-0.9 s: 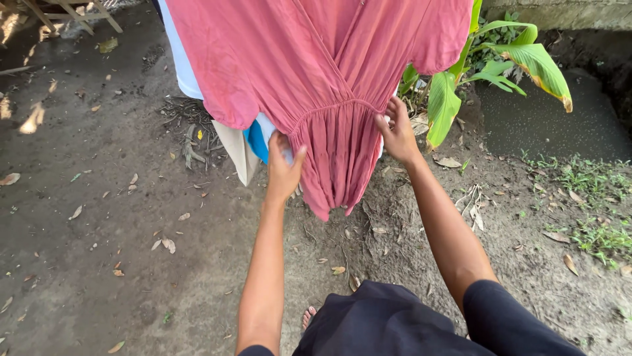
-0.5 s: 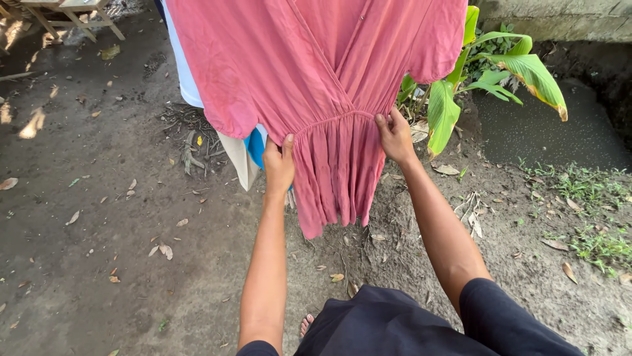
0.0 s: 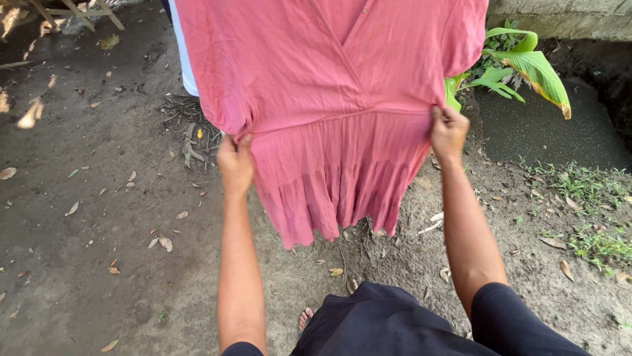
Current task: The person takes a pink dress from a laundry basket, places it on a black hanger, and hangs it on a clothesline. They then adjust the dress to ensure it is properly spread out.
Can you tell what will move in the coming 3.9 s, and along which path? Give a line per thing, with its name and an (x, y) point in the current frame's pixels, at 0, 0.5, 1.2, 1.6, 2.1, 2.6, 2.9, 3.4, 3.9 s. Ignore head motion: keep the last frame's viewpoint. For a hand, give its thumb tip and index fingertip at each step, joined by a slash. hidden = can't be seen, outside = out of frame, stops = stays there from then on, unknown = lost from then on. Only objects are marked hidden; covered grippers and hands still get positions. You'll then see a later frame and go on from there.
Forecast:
pink dress: (334, 101) (333, 106) (327, 108) (337, 108) (335, 109) (328, 110) (319, 108) (299, 104) (299, 101)
left hand: (250, 136)/(244, 131) (259, 139)/(258, 140) (262, 145)/(260, 145) (238, 147)/(234, 146) (279, 149)/(276, 152) (245, 153)/(242, 154) (232, 154)/(230, 154) (253, 152)/(250, 151) (259, 147)/(256, 144)
right hand: (432, 104)/(426, 108) (419, 110)/(414, 118) (401, 118)/(397, 125) (450, 115)/(442, 118) (402, 123)/(396, 127) (428, 117)/(419, 120) (418, 114)/(411, 114) (358, 119)/(356, 124) (350, 122)/(350, 119)

